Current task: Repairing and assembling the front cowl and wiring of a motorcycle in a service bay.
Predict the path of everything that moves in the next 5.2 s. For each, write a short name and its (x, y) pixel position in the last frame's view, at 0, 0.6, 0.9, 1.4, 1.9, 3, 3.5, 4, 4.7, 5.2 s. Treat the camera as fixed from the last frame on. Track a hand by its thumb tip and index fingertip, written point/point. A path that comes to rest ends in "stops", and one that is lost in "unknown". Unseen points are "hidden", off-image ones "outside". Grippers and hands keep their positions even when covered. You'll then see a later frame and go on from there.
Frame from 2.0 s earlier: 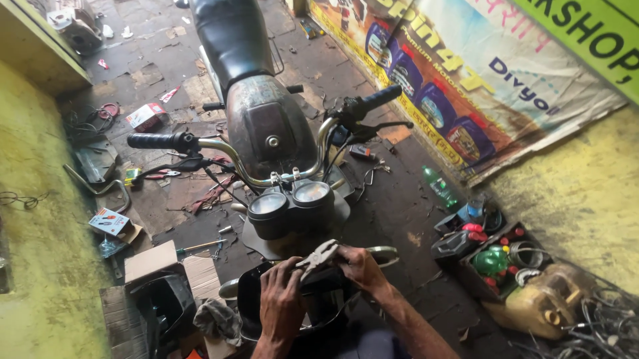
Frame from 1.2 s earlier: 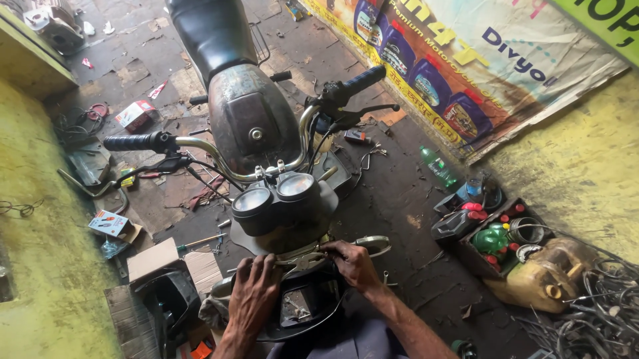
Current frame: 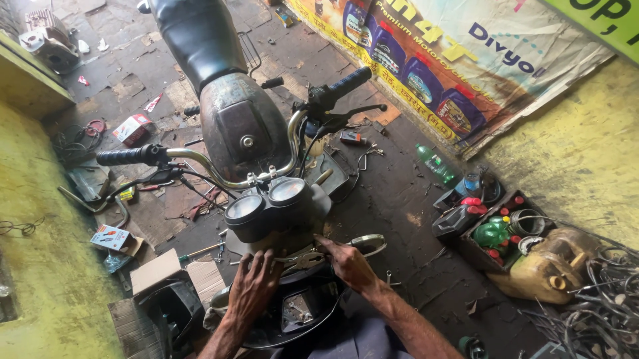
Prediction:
metal pliers: (301, 261) (301, 262) (302, 261) (300, 257) (299, 233) hidden (278, 237) stops
black front cowl with visor: (295, 307) (295, 307) (295, 306) (296, 304) (290, 298) (295, 291) (300, 300) (295, 288) (280, 294) (280, 297)
left hand: (270, 273)/(279, 253) (267, 268)/(280, 250) (269, 267)/(280, 251) (269, 266)/(281, 252) (275, 254)/(280, 245) (326, 260)/(325, 251) (330, 278)/(332, 271) (316, 260)/(320, 250) (307, 247)/(311, 239) (307, 249)/(311, 241)

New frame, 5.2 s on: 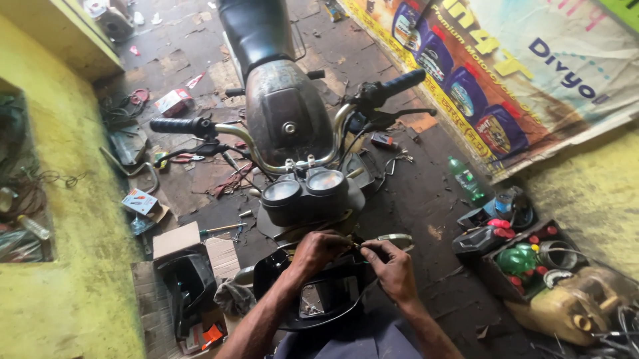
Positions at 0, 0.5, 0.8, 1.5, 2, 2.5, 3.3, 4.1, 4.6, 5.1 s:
left hand: (344, 248)/(350, 241) (343, 249)/(350, 243) (345, 250)/(350, 245) (346, 251)/(350, 245) (348, 251)/(351, 246) (348, 257)/(353, 248) (346, 254)/(351, 247) (350, 256)/(352, 250) (348, 252)/(350, 242) (292, 248)/(290, 234)

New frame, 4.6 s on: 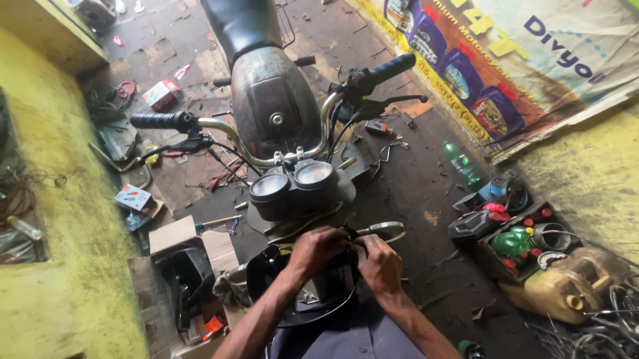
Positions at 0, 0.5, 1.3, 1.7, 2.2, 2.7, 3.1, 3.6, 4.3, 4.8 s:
metal pliers: (313, 218) (313, 218) (313, 219) (217, 242) (202, 325) (219, 342) (218, 338) hidden hidden hidden
black front cowl with visor: (305, 289) (308, 285) (306, 279) (310, 275) (306, 261) (303, 242) (309, 236) (317, 228) (332, 218) (341, 207)
left hand: (342, 246)/(344, 236) (285, 242)/(283, 228) (296, 239)/(302, 222) (205, 254)/(208, 245) (202, 329)/(201, 327) (235, 337)/(235, 336) (231, 338)/(234, 339) (277, 241)/(253, 221) (307, 192)/(288, 188) (305, 178)/(281, 181)
right hand: (356, 245)/(360, 243) (355, 252)/(359, 241) (352, 286)/(352, 276) (361, 272)/(361, 268) (360, 233)/(354, 226) (350, 204)/(346, 207) (356, 197)/(352, 202) (372, 189)/(367, 192) (337, 170)/(363, 159) (362, 204)/(383, 186)

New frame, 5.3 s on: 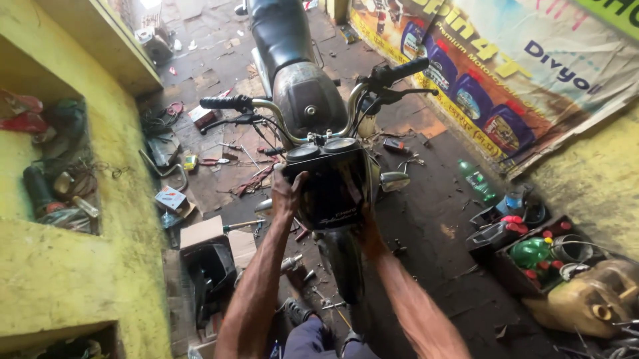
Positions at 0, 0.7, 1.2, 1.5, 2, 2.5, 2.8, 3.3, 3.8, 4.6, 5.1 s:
black front cowl with visor: (330, 191) (348, 187) (364, 188) (361, 191) (353, 215) (316, 326) (279, 255) (290, 267) (290, 251) (278, 238) (279, 228)
left hand: (307, 173)/(283, 168) (327, 185)/(307, 153) (338, 187)/(326, 154) (332, 190)/(327, 157) (310, 209)/(326, 194) (230, 219)/(249, 215) (208, 185)/(234, 182) (275, 121)/(294, 116) (283, 105)/(304, 103) (279, 232)/(289, 243) (278, 228)/(295, 240)
right hand: (368, 205)/(357, 203) (365, 214)/(376, 207) (362, 190)/(386, 191) (361, 193)/(398, 201) (356, 202)/(394, 218) (299, 303)/(326, 330) (286, 237)/(313, 264) (285, 250)/(295, 283) (288, 242)/(282, 267) (285, 239)/(279, 256) (234, 143)/(228, 160)

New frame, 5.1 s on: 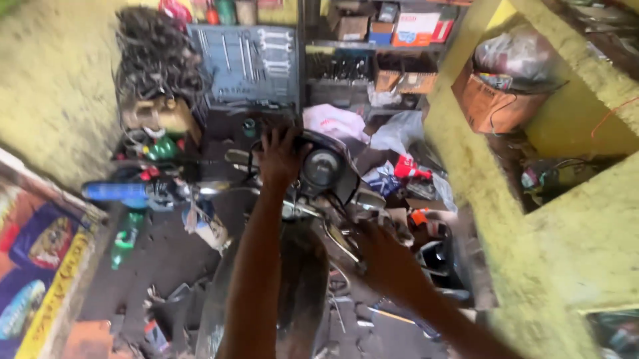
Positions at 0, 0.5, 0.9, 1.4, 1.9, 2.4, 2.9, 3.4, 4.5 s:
black front cowl with visor: (312, 155) (308, 171) (308, 160) (294, 159) (291, 160) (298, 166) stops
left hand: (311, 150)/(298, 132) (301, 156)/(278, 142) (278, 151)/(264, 141) (281, 152)/(256, 143) (280, 156)/(259, 145) (297, 184)/(276, 177) (292, 192)/(273, 190) (291, 187)/(275, 187) (290, 180)/(269, 166)
right hand: (347, 270)/(352, 221) (435, 285)/(439, 258) (440, 263)/(431, 233) (436, 249)/(433, 218) (430, 251)/(426, 233) (427, 259)/(425, 232) (427, 255)/(425, 228) (427, 255)/(425, 231) (420, 253)/(424, 229)

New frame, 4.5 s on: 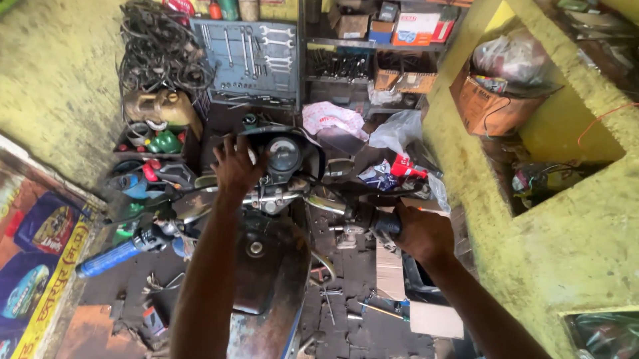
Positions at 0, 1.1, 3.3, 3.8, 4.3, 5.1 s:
black front cowl with visor: (278, 143) (281, 135) (263, 134) stops
motorcycle with chrome handlebar: (256, 248) (258, 244) hidden (257, 287) (263, 270) (265, 223)
left hand: (270, 155)/(250, 142) (278, 158)/(243, 126) (265, 164)/(234, 139) (262, 140)/(238, 117) (220, 165)/(200, 142) outside

